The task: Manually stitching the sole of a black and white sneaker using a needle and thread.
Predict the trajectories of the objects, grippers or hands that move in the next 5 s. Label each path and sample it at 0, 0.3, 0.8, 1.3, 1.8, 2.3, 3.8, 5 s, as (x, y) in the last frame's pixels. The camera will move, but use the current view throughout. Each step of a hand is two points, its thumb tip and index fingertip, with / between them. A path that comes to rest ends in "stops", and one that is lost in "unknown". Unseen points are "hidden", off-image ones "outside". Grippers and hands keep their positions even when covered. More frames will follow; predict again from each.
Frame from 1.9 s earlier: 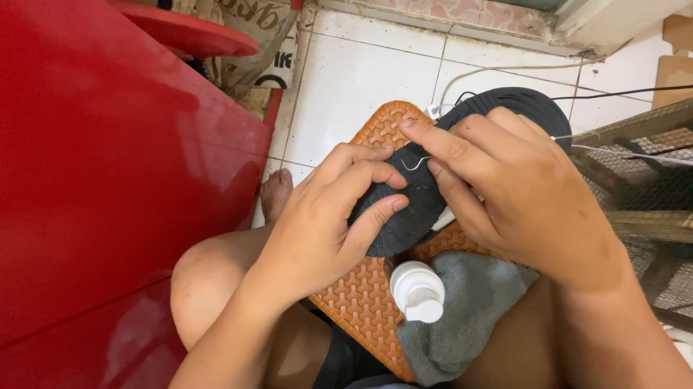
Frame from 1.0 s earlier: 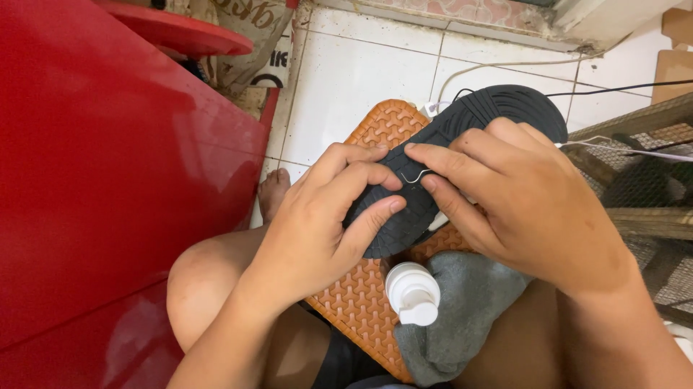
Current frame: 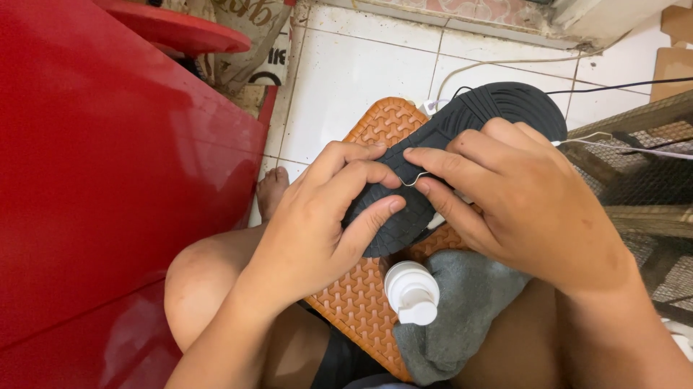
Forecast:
thin metal hooked needle tool: (422, 174) (422, 174) (422, 174) (422, 175) (422, 175) (427, 172) (417, 193) (424, 177)
left hand: (395, 203)/(394, 185) (396, 203)/(394, 185) (395, 203)/(394, 184) (396, 203)/(395, 185) (395, 203)/(394, 185) (375, 189)/(391, 182) (355, 197)/(396, 178) (366, 186)/(390, 167)
right hand: (422, 187)/(412, 157) (423, 185)/(412, 158) (422, 184)/(412, 159) (423, 184)/(413, 159) (423, 185)/(413, 160) (430, 181)/(417, 155) (437, 186)/(437, 183) (442, 167)/(437, 166)

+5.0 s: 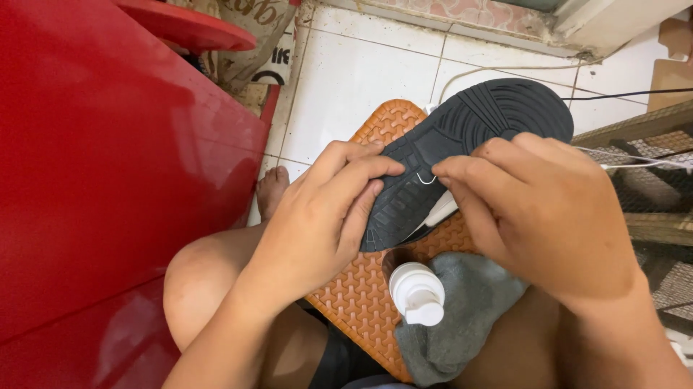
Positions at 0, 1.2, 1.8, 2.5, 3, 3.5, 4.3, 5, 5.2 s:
black and white sneaker: (449, 149) (479, 150) (478, 147) (474, 143) (471, 144) (475, 147) (483, 150) (478, 155) (477, 154)
thin metal hooked needle tool: (432, 179) (445, 185) (443, 184) (448, 178) (445, 195) (442, 200) (447, 190) (468, 185) (458, 193)
left hand: (375, 187)/(398, 169) (401, 199)/(411, 181) (406, 194)/(418, 174) (406, 197)/(416, 176) (408, 197)/(420, 175) (407, 197)/(426, 173) (412, 193)/(431, 162) (426, 208)/(428, 178) (439, 237)/(427, 138)
right hand: (450, 170)/(445, 169) (481, 207)/(459, 187) (484, 201)/(459, 182) (476, 201)/(458, 185) (476, 203)/(458, 193) (484, 202)/(455, 192) (494, 196)/(462, 185) (494, 179)/(478, 178) (468, 191)/(469, 187)

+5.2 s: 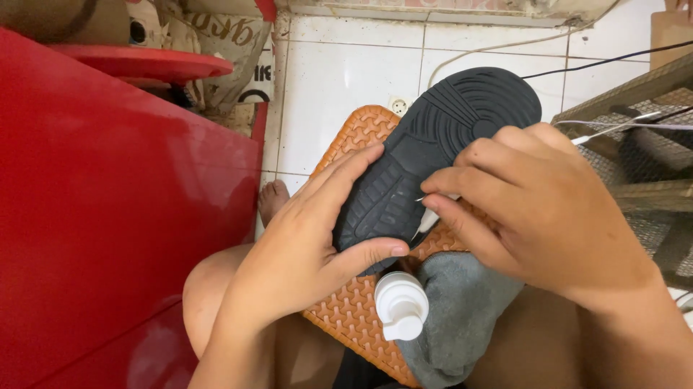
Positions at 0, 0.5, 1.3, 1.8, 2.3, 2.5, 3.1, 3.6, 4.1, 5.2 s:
left hand: (402, 249)/(381, 149) (403, 244)/(396, 157) (405, 242)/(399, 157) (408, 241)/(399, 158) (409, 242)/(400, 160) (410, 244)/(403, 161) (409, 243)/(401, 161) (411, 246)/(402, 162) (410, 248)/(403, 164) (385, 214)/(382, 214)

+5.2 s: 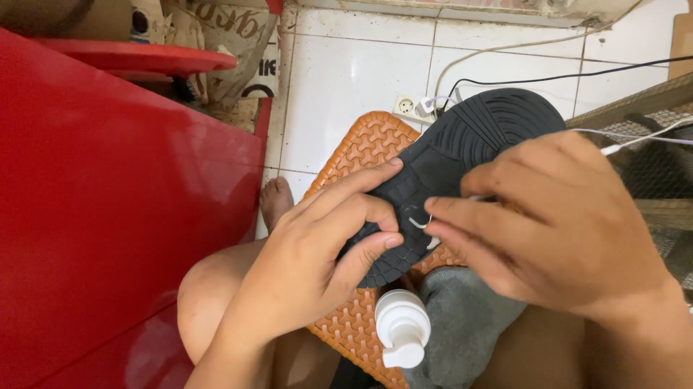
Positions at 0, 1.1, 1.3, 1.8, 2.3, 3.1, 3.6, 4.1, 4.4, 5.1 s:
black and white sneaker: (444, 178) (430, 193) (430, 216) (435, 230) (444, 222) (430, 256) (424, 258) (417, 235) (425, 251) (427, 253)
thin metal hooked needle tool: (428, 223) (529, 131) (537, 144) (539, 168) (524, 177) (534, 191) (535, 198) (534, 199) (533, 200) (532, 206)
pump bottle with white top: (402, 320) (402, 320) (402, 320) (406, 348) (324, 357) (354, 186) stops
grey cloth: (460, 325) (460, 325) (460, 325) (460, 325) (460, 325) hidden hidden hidden hidden (307, 301)
left hand: (392, 236)/(389, 235) (369, 361)/(397, 318) outside/(434, 323) outside/(431, 349) outside (353, 237)/(298, 173) outside (490, 337)/(486, 321) (476, 358)/(483, 351) (291, 346)/(295, 350)
right hand: (429, 222)/(437, 205) (474, 168)/(514, 114) (477, 181)/(514, 131) (483, 189)/(475, 150) (479, 217)/(457, 175) (481, 232)/(456, 190) (478, 234)/(458, 193) (471, 215)/(504, 203) (479, 226)/(465, 186) (478, 230)/(460, 184)

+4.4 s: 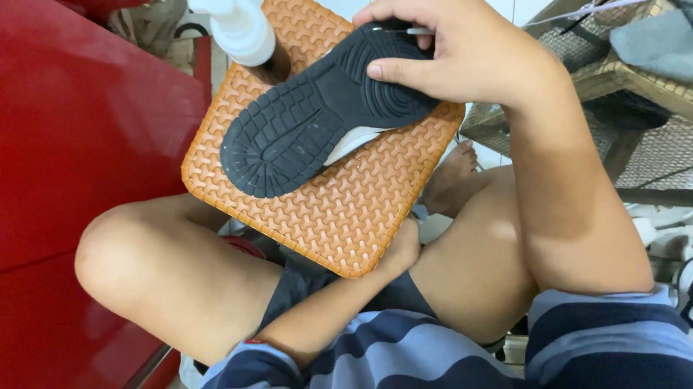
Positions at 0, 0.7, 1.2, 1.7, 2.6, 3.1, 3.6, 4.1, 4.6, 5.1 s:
black and white sneaker: (330, 108) (334, 112) (339, 115) (335, 122) (344, 93) stops
thin metal hooked needle tool: (419, 31) (416, 35) (421, 26) (422, 11) (346, 144) hidden hidden hidden hidden (358, 132)
grey cloth: hidden (220, 178) (232, 130) (231, 106) stops
left hand: (422, 257)/(429, 250) (197, 200)/(199, 200) (214, 148)/(214, 126) (315, 173)/(307, 82) (294, 151)/(317, 107) (303, 148)/(317, 108) stops
right hand: (374, 70)/(356, 28) (373, 73)/(353, 29) (382, 80)/(360, 39) (386, 71)/(372, 21) (390, 148)/(360, 134) (379, 146)/(346, 138) (379, 161)/(346, 141) (382, 152)/(344, 140) (395, 160)/(346, 143) (367, 143)/(346, 140)

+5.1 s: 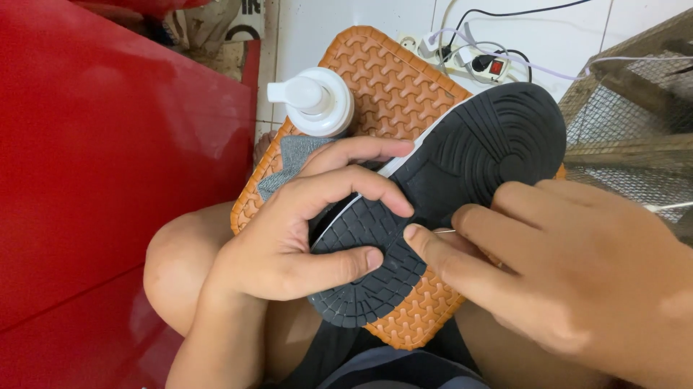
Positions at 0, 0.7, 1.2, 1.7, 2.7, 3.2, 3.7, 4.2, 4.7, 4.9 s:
right hand: (454, 246)/(429, 237) (459, 239)/(420, 232) (479, 253)/(423, 230) (476, 241)/(421, 234) (469, 261)/(423, 237) (475, 248)/(425, 234) (469, 258)/(423, 230) (474, 255)/(425, 235) (470, 262)/(423, 232) (478, 255)/(417, 229)

